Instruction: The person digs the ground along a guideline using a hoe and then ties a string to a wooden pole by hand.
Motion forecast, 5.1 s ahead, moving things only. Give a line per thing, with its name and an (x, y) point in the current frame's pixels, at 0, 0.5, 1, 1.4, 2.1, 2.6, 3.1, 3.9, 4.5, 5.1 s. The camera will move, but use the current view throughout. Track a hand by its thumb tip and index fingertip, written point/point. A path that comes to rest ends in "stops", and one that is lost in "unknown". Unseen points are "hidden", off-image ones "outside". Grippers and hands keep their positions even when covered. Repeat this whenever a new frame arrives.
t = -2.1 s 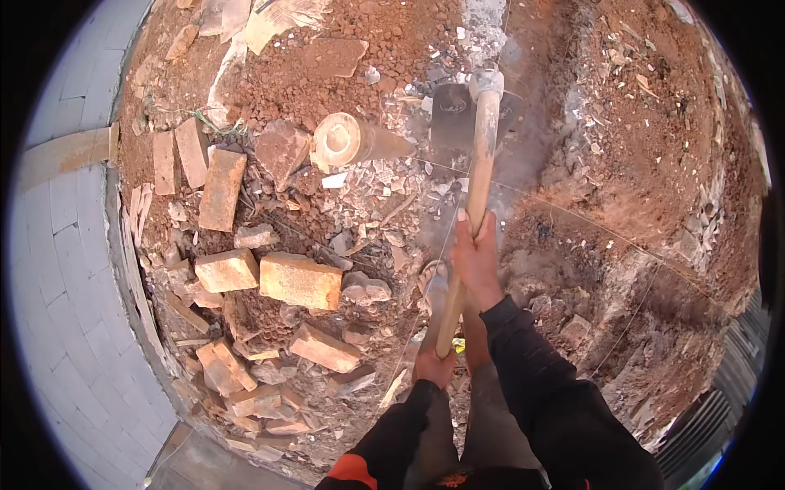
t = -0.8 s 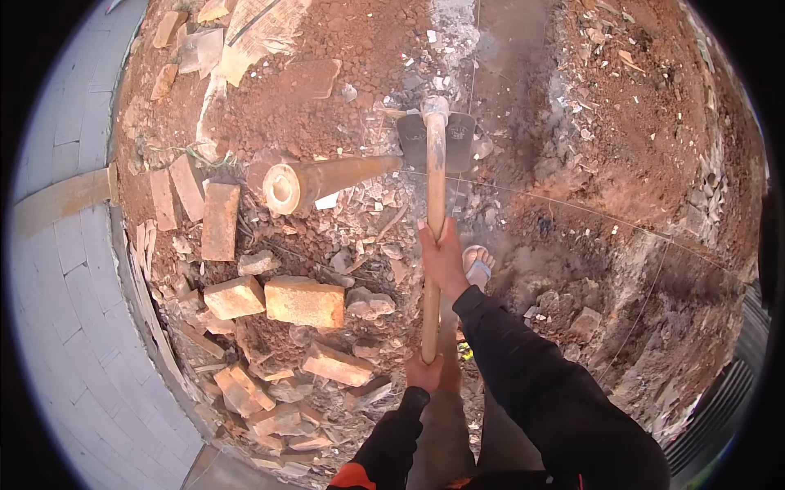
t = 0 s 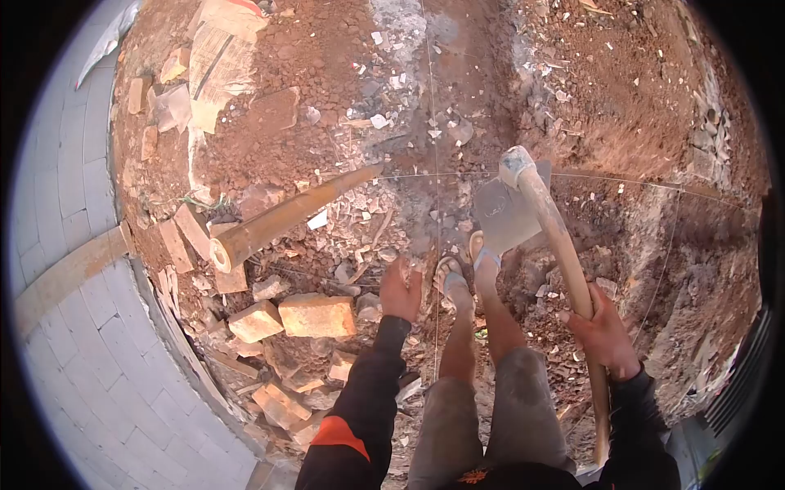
hoe with wooden handle: (558, 245) (517, 238) (491, 182) (486, 148) (475, 165) (484, 215) (495, 240) (396, 384) (512, 306) (484, 201)
left hand: (415, 268)/(402, 257) (533, 373)/(532, 371) (496, 319)/(491, 319) (469, 260)/(467, 258) (485, 292)/(473, 294) (512, 325)/(498, 322) (518, 338)/(511, 338) outside (433, 437)/(423, 426) (475, 330)/(470, 325)
right hand: (565, 311)/(574, 293) (507, 256)/(514, 253) (482, 217)/(490, 216) (467, 178)/(474, 175) (469, 186)/(474, 190) (473, 214)/(476, 217) (480, 227)/(482, 234) (376, 374)/(375, 374) (493, 311)/(494, 315) (474, 212)/(479, 214)

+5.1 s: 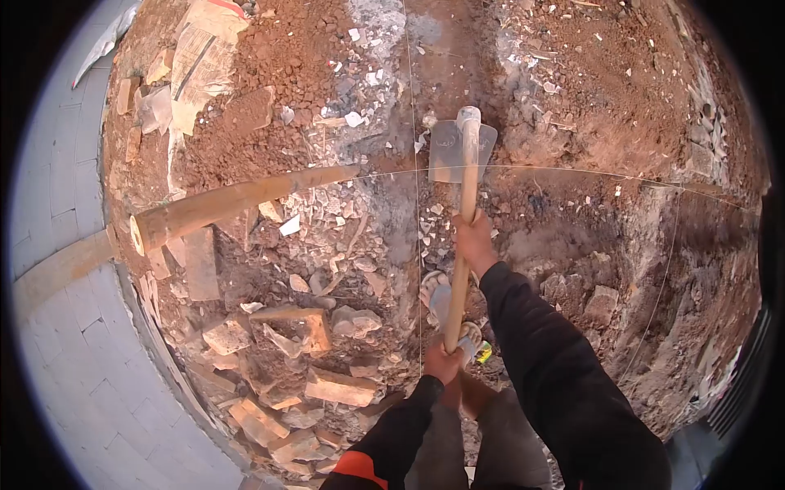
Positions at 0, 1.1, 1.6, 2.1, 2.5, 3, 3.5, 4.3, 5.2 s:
hoe with wooden handle: (467, 202) (466, 230) (463, 275) (484, 283) (324, 343) (494, 298) (489, 263) (464, 243) (461, 288)
left hand: (460, 347)/(455, 341) (495, 374)/(484, 372) (498, 400)/(492, 403) (486, 449)/(477, 448) outside (422, 480)/(406, 468) (431, 381)/(422, 368) (478, 384)/(473, 382) (485, 422)/(479, 420)
right hand: (456, 214)/(462, 217) (454, 245)/(461, 245) (451, 281)/(457, 280) (474, 268)/(475, 274) (284, 402)/(286, 395) (491, 318)/(489, 325) (493, 271)/(487, 278) (463, 260)/(478, 251) (454, 295)/(458, 293)

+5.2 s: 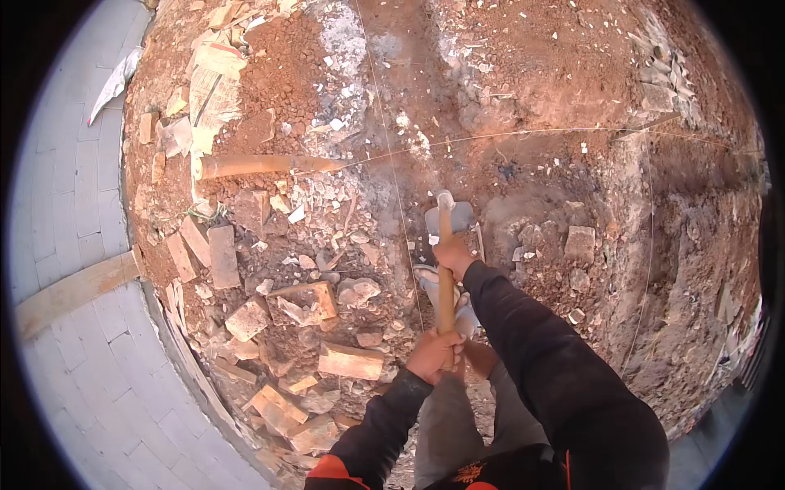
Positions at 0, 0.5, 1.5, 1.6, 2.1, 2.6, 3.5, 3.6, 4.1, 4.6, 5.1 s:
hoe with wooden handle: (446, 251) (358, 333) (195, 270) (188, 258) (190, 236) (186, 236) stops
small pale stone fragment: hidden hidden hidden hidden hidden hidden hidden hidden (342, 176) (284, 246) hidden
left hand: (463, 336)/(457, 336) outside (170, 408)/(175, 411) (145, 375)/(152, 378) (113, 295)/(114, 298) (94, 273)/(82, 259) (414, 431)/(407, 424) (396, 391)/(390, 389) (449, 383)/(427, 374) (458, 381)/(438, 372) (452, 380)/(435, 361)
right hand: (433, 248)/(439, 248) (325, 411)/(331, 403) (616, 357)/(616, 357) (611, 358)/(611, 358) (564, 276)/(564, 275) (495, 281)/(501, 277) (478, 338)/(489, 338) (436, 259)/(437, 257) (337, 181)/(347, 168) (287, 243)/(288, 238) (442, 228)/(446, 226)

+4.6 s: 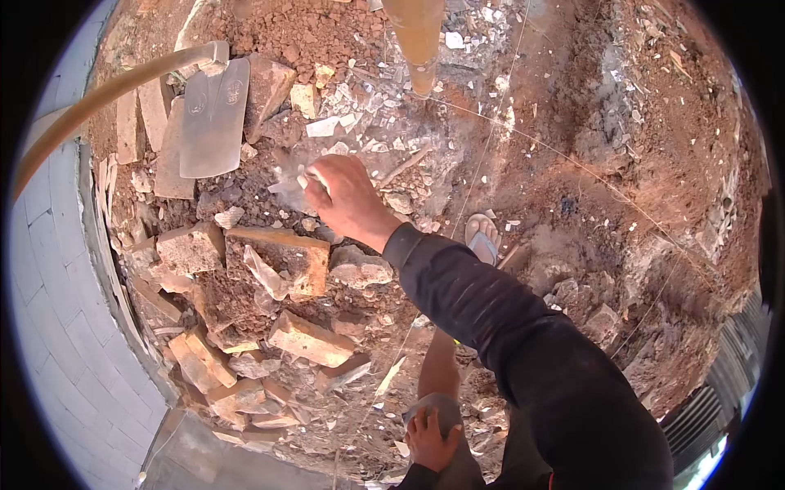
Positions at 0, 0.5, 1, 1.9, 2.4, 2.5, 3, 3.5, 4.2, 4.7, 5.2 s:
thin white string: (521, 134) (521, 134) (521, 134) (521, 134) (521, 134) (502, 139) (442, 122) (422, 120) stops
left hand: (458, 427)/(436, 409) (451, 422)/(439, 397) (395, 445)/(381, 429) (396, 227)/(378, 213) (385, 68)/(391, 75) (399, 62)/(401, 69) (409, 66)/(407, 68) (419, 61)/(415, 56) (404, 63)/(405, 68) (405, 69)/(403, 70) (403, 103)/(404, 106)
right hand: (309, 182)/(312, 172) (555, 284)/(558, 282) (614, 379)/(614, 371) (619, 309)/(616, 304) (551, 203)/(548, 202) (544, 204)/(540, 204) (494, 101)/(488, 103) (438, 81)/(433, 88) (421, 70)/(424, 75) (416, 65)/(416, 70) (447, 71)/(446, 81)

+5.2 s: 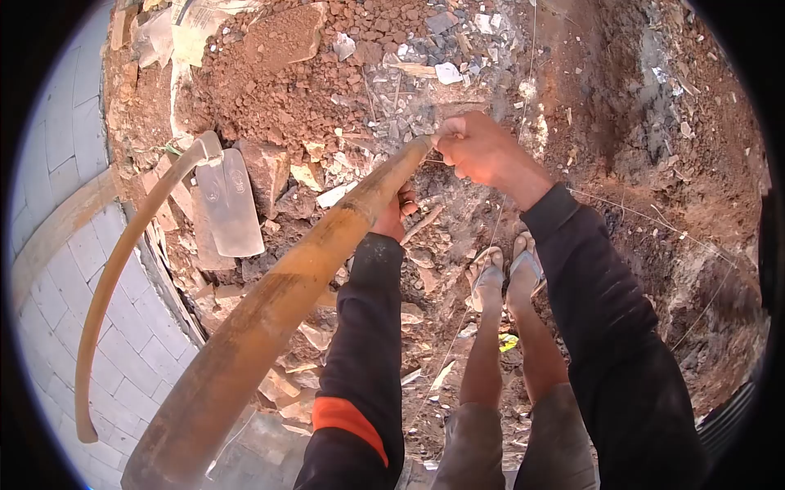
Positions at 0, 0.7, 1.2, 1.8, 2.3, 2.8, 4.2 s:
thin white string: (442, 162) (458, 165) (476, 158) (520, 152) (466, 142) (511, 142) (469, 144)
left hand: (399, 174)/(402, 173) (390, 142)/(397, 142) (431, 146)/(416, 143) (437, 146)/(427, 152) (409, 149)/(411, 152) (475, 161)/(468, 154) (451, 187)/(453, 175)
right hand: (433, 140)/(437, 149) (441, 115)/(434, 105) (475, 165)/(476, 146) (517, 249)/(525, 239) (520, 250)/(528, 239) (516, 253)/(525, 242) (456, 128)/(456, 125)

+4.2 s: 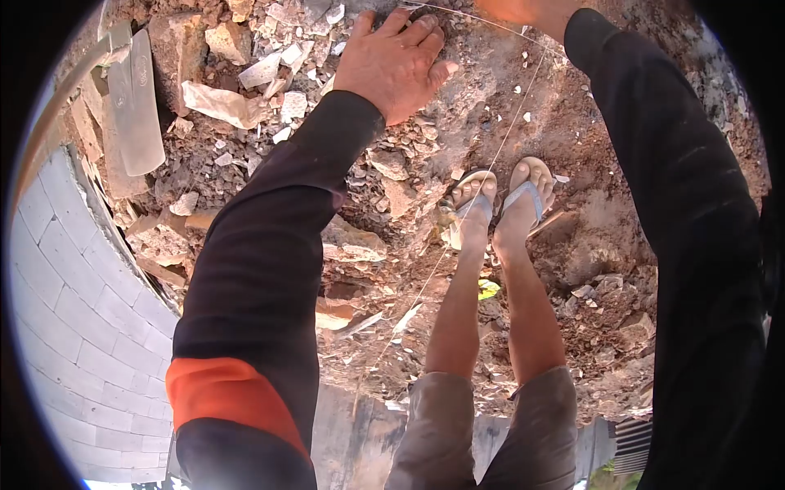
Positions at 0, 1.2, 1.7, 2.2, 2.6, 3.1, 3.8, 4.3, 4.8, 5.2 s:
thin white string: (478, 18) (585, 70) (590, 75) (492, 30) (461, 9) (462, 17) (454, 12) (489, 25) (480, 21) (462, 16)
left hand: (454, 41)/(460, 22) (458, 23)/(452, 20) (482, 15)/(486, 16) (438, 5)/(428, 1) (428, 9)/(427, 1) (427, 5)/outside (426, 5)/outside (397, 13)/outside (385, 0)/outside outside
right hand: outside (519, 185)/(537, 170) (520, 183)/(537, 171) (492, 4)/outside outside outside outside outside outside outside

